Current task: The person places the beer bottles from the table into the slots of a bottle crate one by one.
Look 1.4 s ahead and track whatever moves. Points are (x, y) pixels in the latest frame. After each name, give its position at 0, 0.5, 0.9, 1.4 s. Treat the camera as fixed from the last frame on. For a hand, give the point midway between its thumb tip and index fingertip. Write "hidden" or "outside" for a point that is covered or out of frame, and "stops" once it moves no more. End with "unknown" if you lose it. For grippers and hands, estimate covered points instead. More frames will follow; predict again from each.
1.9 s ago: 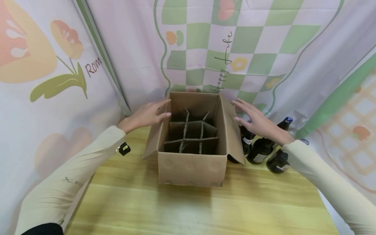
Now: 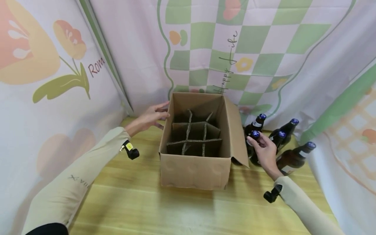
brown beer bottle with blue cap: (250, 146) (250, 142) (252, 139) (257, 137)
right hand: (258, 135) (260, 131) (263, 124) (275, 115)

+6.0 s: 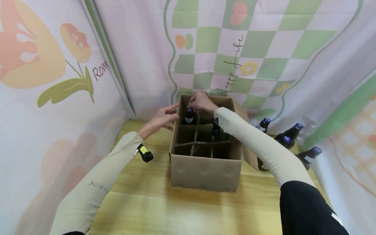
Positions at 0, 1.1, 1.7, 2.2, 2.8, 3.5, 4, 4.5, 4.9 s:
right hand: (197, 108) (235, 96) (256, 100) (269, 107) (274, 118) (268, 124) stops

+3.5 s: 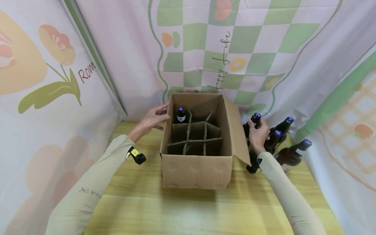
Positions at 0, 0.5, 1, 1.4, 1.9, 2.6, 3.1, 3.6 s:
brown beer bottle with blue cap: (249, 129) (248, 128) (248, 129) (248, 128) (250, 123) (254, 117) (257, 105) (255, 90)
right hand: (260, 119) (258, 119) (257, 119) (259, 118) (266, 105) (272, 93) (277, 79) (281, 61)

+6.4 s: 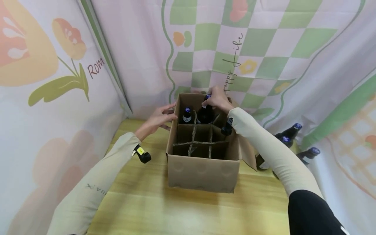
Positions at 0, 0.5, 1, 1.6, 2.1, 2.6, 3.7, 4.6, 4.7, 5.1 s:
brown beer bottle with blue cap: (266, 159) (266, 159) (266, 159) (266, 159) (266, 159) (266, 159) (266, 159) (271, 155) (270, 154) (265, 148)
right hand: (215, 102) (215, 105) (213, 112) (214, 105) (219, 99) (226, 98) (251, 108) (283, 142) unknown

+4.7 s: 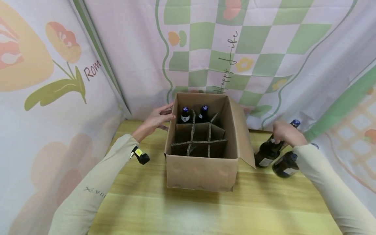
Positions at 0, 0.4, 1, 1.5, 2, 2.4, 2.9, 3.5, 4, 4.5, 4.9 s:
brown beer bottle with blue cap: (267, 151) (263, 145) (258, 136) (257, 133) (259, 133) (259, 133) (260, 131) (263, 129) (266, 128) (271, 122) (276, 110)

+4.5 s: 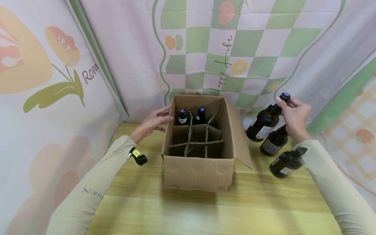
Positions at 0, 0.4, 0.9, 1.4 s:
brown beer bottle with blue cap: (264, 122) (267, 110) (268, 99) (248, 97)
right hand: (286, 96) (290, 86) (296, 71) (277, 65)

